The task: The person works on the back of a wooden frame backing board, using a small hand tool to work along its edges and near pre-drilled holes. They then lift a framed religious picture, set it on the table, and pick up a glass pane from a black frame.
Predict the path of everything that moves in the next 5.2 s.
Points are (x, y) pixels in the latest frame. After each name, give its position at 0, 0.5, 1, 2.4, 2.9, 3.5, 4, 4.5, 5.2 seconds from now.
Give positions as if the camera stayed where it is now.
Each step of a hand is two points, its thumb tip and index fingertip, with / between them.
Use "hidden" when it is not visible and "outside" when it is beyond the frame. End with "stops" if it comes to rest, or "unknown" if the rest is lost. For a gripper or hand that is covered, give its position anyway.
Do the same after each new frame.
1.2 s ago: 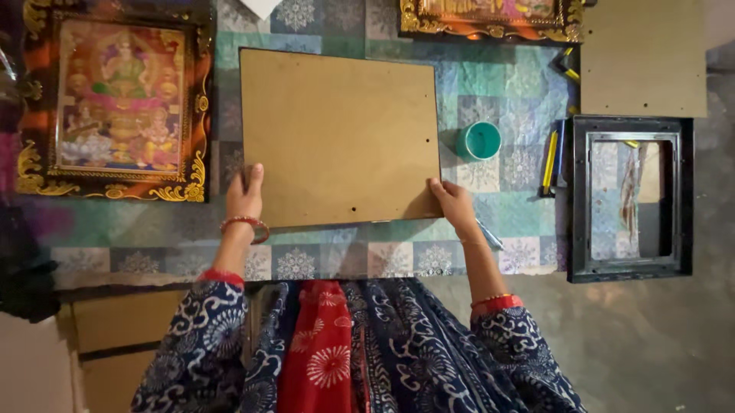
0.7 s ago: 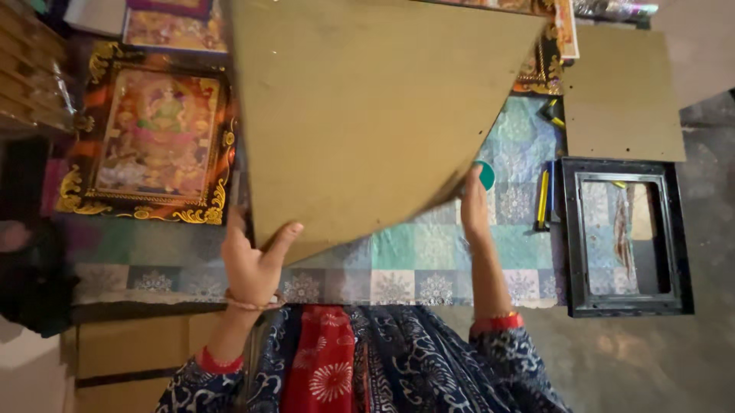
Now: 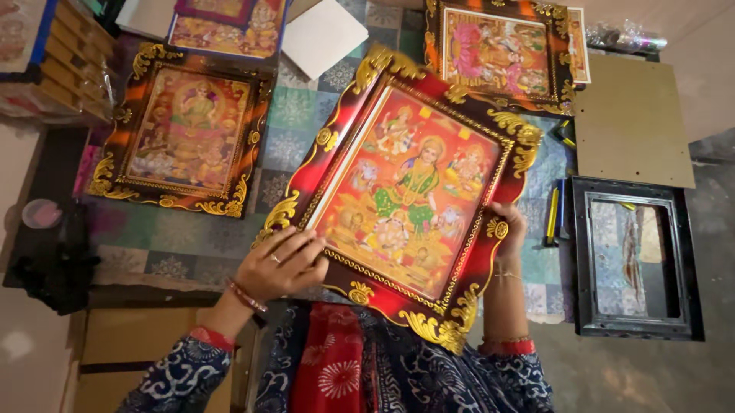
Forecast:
red and gold framed religious picture: (400, 197) (421, 193) (414, 192) (489, 51) (492, 49) (502, 46) stops
black frame with glass pane: (635, 258) (635, 258) (635, 258) (635, 258) (626, 266) (629, 261) (647, 242) (629, 266) (358, 189)
left hand: (319, 259)/(319, 257) (316, 215)/(308, 194) (329, 170)/(337, 170) (420, 99)/(406, 71) (427, 88)/(407, 59) (358, 100)/(331, 99) (300, 119)/(293, 116) (338, 191)/(341, 186) (268, 225)/(260, 208)
right hand: (498, 205)/(492, 197) (503, 212)/(497, 206) (505, 206)/(497, 200) (536, 140)/(527, 150) (558, 273)/(586, 270) (565, 266)/(581, 270) (569, 260)/(594, 256) (557, 283)/(587, 275) (376, 275)/(371, 240)

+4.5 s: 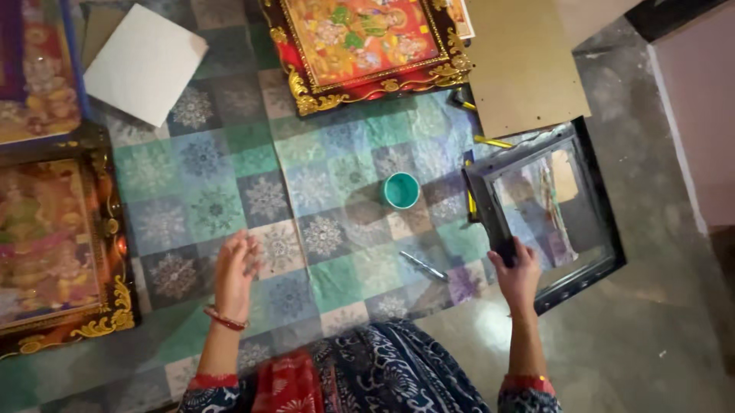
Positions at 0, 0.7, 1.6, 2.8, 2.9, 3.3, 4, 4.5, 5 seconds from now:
red and gold framed religious picture: (365, 29) (365, 29) (365, 29) (365, 29) (365, 29) (366, 21) (358, 15) (363, 23) (371, 17)
black frame with glass pane: (546, 218) (258, 248) (312, 213) stops
religious paper print with white border: (459, 17) (459, 17) (459, 17) (459, 17) (459, 17) outside outside (508, 21) (576, 58)
left hand: (243, 243)/(246, 231) (171, 321)/(156, 300) (201, 225)/(188, 214) (263, 154)/(266, 150) (279, 124)/(279, 123) (315, 106)/(312, 102) (293, 108)/(297, 103) (295, 120)/(299, 111) (312, 106)/(314, 96)
right hand: (488, 251)/(512, 235) (311, 327)/(293, 295) (336, 222)/(349, 176) (489, 73)/(491, 70) (487, 52)/(489, 50) (462, 25)/(465, 27) (497, 13)/(496, 10) (578, 28)/(579, 22) (617, 127)/(615, 113)

